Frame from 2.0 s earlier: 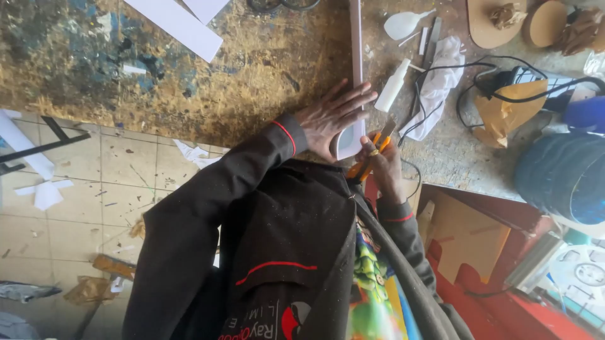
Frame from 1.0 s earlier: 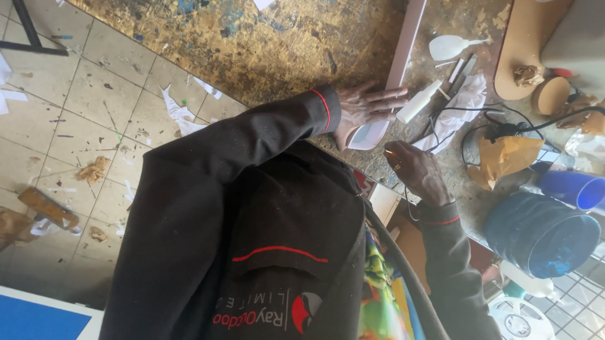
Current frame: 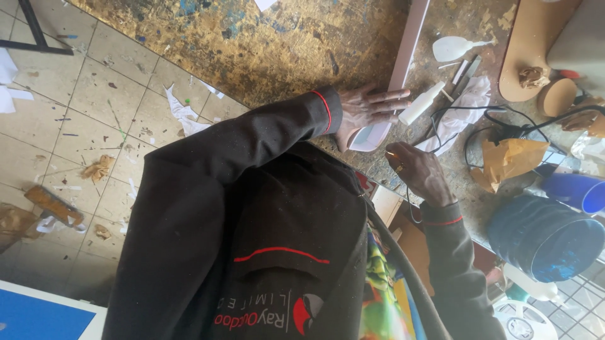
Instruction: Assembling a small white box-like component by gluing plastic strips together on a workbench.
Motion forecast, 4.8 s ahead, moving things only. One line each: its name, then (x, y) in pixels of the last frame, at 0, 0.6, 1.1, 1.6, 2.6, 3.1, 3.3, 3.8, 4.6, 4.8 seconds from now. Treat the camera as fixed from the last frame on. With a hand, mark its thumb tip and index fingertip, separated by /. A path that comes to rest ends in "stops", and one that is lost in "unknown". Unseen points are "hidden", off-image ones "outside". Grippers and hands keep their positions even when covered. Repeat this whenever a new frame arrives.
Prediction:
left hand: (354, 132)/(399, 118) (343, 145)/(400, 118) (340, 152)/(398, 118) (337, 146)/(398, 115) (347, 130)/(399, 119) (358, 124)/(397, 122) (362, 122)/(397, 121) (356, 121)/(396, 121) (353, 123)/(397, 121) (350, 125)/(396, 121)

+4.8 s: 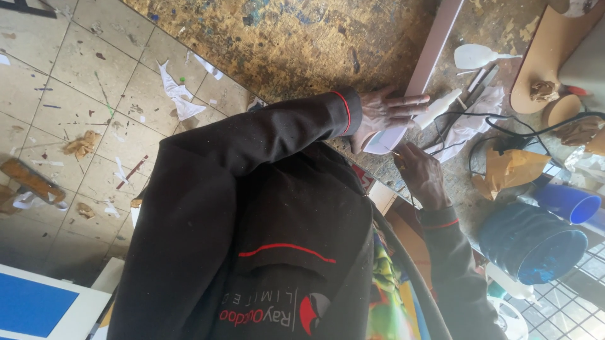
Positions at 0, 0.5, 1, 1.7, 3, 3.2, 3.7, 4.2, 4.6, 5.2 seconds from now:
white curved plastic box component: (383, 141) (384, 141) (384, 142) (384, 143) (381, 141) (371, 134) (382, 119) (382, 119) (387, 110) (412, 142)
orange utility knife: (397, 156) (398, 157) (397, 156) hidden (396, 155) (407, 153) (421, 144) (424, 158) (428, 163) (481, 194)
long white plastic strip: (434, 52) (433, 52) (434, 51) (435, 51) (432, 56) (422, 65) stops
left hand: (365, 123)/(414, 123) (368, 119)/(417, 124) (374, 119)/(418, 124) (373, 124)/(419, 125) (356, 150)/(417, 118) (355, 144)/(402, 114) (351, 148)/(382, 108) (355, 124)/(384, 74) (384, 133)/(392, 83) (400, 154)/(406, 109)
right hand: (396, 156)/(395, 151) (395, 156)/(394, 150) (390, 155)/(395, 153) (393, 156)/(399, 152) (389, 150)/(394, 149) (397, 151)/(403, 147) (408, 140)/(429, 128) (407, 141)/(426, 136) (409, 148)/(431, 141) (402, 171)/(437, 138)

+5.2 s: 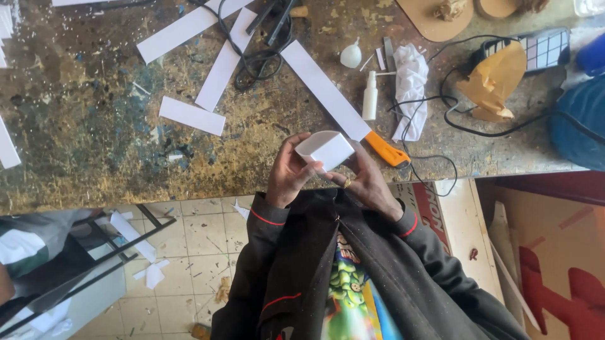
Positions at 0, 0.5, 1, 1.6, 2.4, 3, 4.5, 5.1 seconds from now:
white curved plastic box component: (325, 151) (334, 153) (329, 147) (325, 144) (340, 150) (351, 143) (380, 141) (381, 150)
left hand: (319, 166)/(307, 134) (330, 173)/(315, 137) (328, 162)/(308, 134) (324, 156)/(311, 134) (336, 175)/(324, 131) (344, 171)/(333, 127) (365, 167)/(360, 122) (363, 174)/(358, 130)
right hand: (324, 178)/(336, 135) (328, 175)/(341, 140) (334, 167)/(344, 135) (331, 165)/(338, 132) (346, 174)/(353, 137) (363, 167)/(366, 137) (385, 179)/(391, 137) (386, 188)/(390, 152)

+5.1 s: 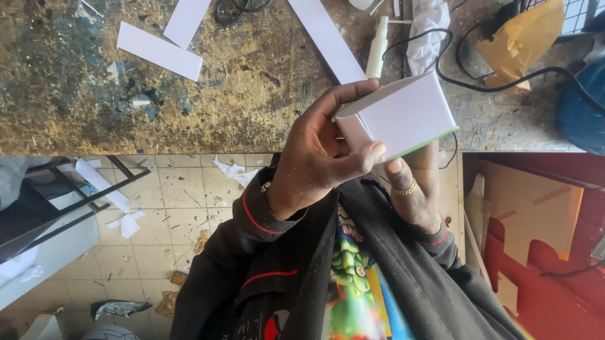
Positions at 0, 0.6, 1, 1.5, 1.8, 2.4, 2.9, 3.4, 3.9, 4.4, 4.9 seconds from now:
white curved plastic box component: (397, 117) (402, 120) (412, 117) (403, 114) (407, 114) (414, 109) (297, 91) (297, 100) stops
orange utility knife: hidden hidden hidden hidden hidden hidden (393, 108) (345, 127) (331, 127) stops
left hand: (379, 149)/(376, 90) (384, 149)/(382, 82) (394, 163)/(384, 90) (387, 146)/(367, 73) (389, 142)/(376, 70) (396, 142)/(389, 74) (310, 107)/(290, 108) (308, 113)/(295, 113) (301, 111)/(297, 113) stops
right hand: (396, 163)/(402, 120) (396, 170)/(400, 128) (409, 165)/(418, 118) (397, 155)/(411, 113) (401, 155)/(412, 110) (405, 153)/(424, 111) (357, 107)/(363, 82) (341, 136)/(346, 123) (325, 138)/(323, 124) (331, 139)/(326, 125) (331, 136)/(324, 123)

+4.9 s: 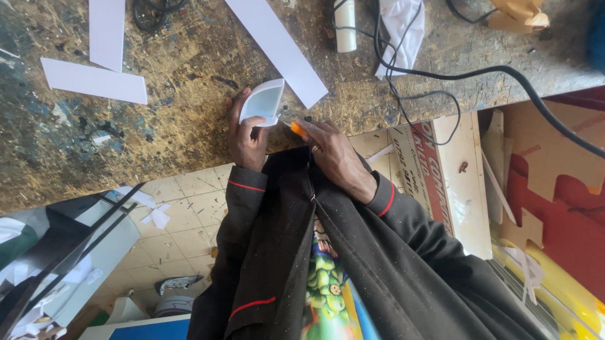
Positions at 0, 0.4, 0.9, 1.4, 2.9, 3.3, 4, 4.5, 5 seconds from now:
white curved plastic box component: (263, 103) (262, 106) (262, 104) (263, 105) (262, 105) (262, 106) (257, 108) (272, 133) (276, 139)
orange utility knife: (301, 130) (312, 136) (291, 139) (283, 137) (264, 139) (272, 138) (312, 132) (189, 322) (189, 322)
left hand: (268, 114)/(263, 121) (266, 115)/(261, 123) (265, 115)/(260, 122) (265, 115)/(261, 122) (263, 116)/(260, 123) (265, 116)/(259, 123) (258, 137)/(240, 122) (275, 161)/(246, 117) (279, 160)/(255, 122)
right hand: (306, 137)/(296, 122) (313, 138)/(303, 123) (307, 137)/(294, 125) (303, 134)/(291, 123) (300, 131)/(288, 121) (302, 131)/(292, 119) (313, 92)/(312, 76) (277, 140)/(274, 118) (277, 151)/(278, 134)

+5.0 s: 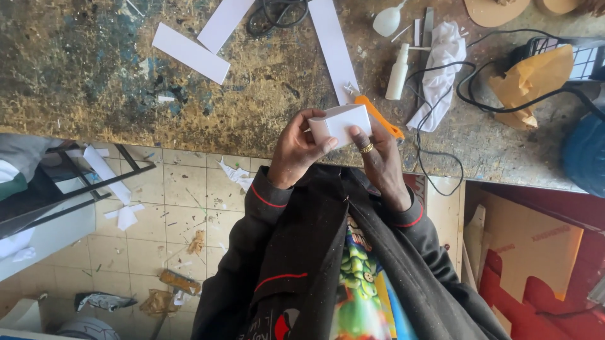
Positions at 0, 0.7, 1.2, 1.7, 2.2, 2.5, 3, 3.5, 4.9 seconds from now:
white curved plastic box component: (340, 126) (380, 133) (384, 142) (390, 150) (297, 105) (297, 107) stops
orange utility knife: (379, 117) (379, 117) (379, 117) (379, 117) (376, 113) (362, 118) (342, 119) (337, 114) (336, 117)
left hand: (335, 144)/(322, 114) (364, 164)/(354, 118) (364, 170)/(357, 132) (363, 180)/(357, 143) (307, 122)/(293, 123) (303, 123)/(299, 123) stops
right hand: (348, 127)/(343, 123) (367, 168)/(392, 119) (355, 179)/(383, 134) (368, 195)/(401, 124) (368, 131)/(379, 109) (355, 139)/(354, 119) (331, 150)/(328, 133) stops

